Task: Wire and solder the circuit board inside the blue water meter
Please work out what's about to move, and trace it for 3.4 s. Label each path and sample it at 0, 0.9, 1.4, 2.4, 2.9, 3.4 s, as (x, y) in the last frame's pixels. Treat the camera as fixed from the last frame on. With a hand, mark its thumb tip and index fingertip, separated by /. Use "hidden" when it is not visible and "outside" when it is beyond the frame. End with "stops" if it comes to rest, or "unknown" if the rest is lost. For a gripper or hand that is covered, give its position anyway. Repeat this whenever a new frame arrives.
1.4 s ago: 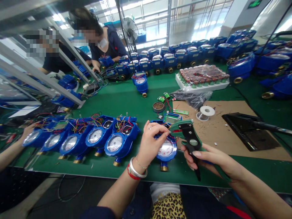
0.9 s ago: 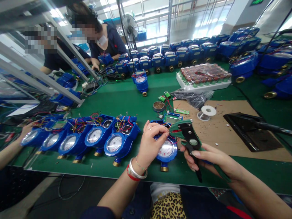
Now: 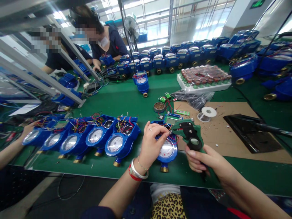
green and black wire stripper: (194, 141) (196, 143) (180, 131) (182, 128) (206, 134) (204, 144)
left hand: (168, 133)/(169, 136) (165, 133)/(169, 134) (165, 131)/(170, 132) (169, 133)/(174, 131) (171, 132)/(171, 127) (173, 132)/(171, 128)
right hand: (188, 154)/(187, 157) (193, 153)/(182, 146) (176, 142)/(170, 135) (179, 140)/(176, 142) (199, 141)/(195, 137) (203, 148)/(207, 139)

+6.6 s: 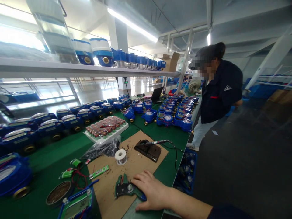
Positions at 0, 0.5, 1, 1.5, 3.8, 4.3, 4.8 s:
green and black wire stripper: (130, 189) (131, 189) outside outside (133, 194) stops
right hand: (136, 214)/(130, 181) (141, 202)/(132, 180) outside outside (134, 202)/(133, 186) (135, 201)/(133, 184) (138, 200)/(131, 186)

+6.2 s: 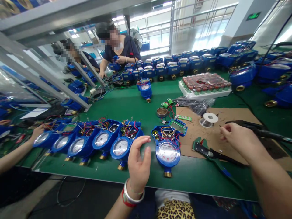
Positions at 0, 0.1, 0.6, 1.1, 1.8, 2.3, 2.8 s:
small black heat-shrink tube: (220, 127) (215, 132) (176, 153) (158, 123) (169, 124) hidden hidden
left hand: (148, 148)/(148, 140) (152, 150)/(154, 143) (172, 160)/(181, 155) (161, 125)/(160, 124) (168, 124)/(168, 124) (170, 127)/(169, 129) (174, 128)/(172, 131)
right hand: (221, 128)/(221, 133) (217, 135)/(217, 137) (180, 153)/(180, 156) (175, 134)/(174, 135) (175, 132)/(172, 132) (175, 132)/(172, 132) (177, 130)/(173, 130)

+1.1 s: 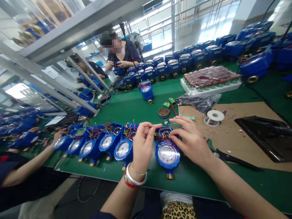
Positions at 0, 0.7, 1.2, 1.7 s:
small black heat-shrink tube: (153, 126) (165, 126) hidden hidden
left hand: (155, 127)/(155, 127) (164, 126)/(164, 126) (166, 129)/(165, 131) (170, 130)/(168, 133)

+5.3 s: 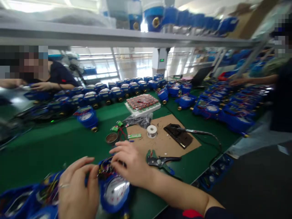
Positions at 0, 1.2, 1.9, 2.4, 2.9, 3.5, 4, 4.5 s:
left hand: (101, 167)/(97, 167) (105, 171)/(107, 172) (100, 173)/(102, 173) (104, 177)/(110, 173) (105, 166)/(106, 164) (107, 168)/(110, 166) (100, 170)/(104, 167) (102, 175)/(107, 173)
right hand: (112, 163)/(112, 164) (123, 165)/(116, 160) (119, 164)/(112, 164) (119, 162)/(113, 161) (113, 163)/(107, 162) (117, 157)/(114, 162) (116, 158)/(105, 144) (113, 142)/(105, 131)

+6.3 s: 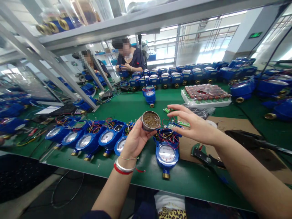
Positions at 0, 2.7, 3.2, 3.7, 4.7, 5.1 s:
round tin of brown flux: (151, 120) (156, 109) hidden hidden (160, 115) (160, 115)
left hand: (142, 120)/(150, 116) (161, 107)/(157, 107) (165, 110)/(162, 109) unknown
right hand: (173, 129)/(166, 117) (199, 139)/(197, 129) (195, 145)/(196, 135) (193, 145)/(194, 136) (188, 145)/(191, 135) (189, 144)/(191, 135)

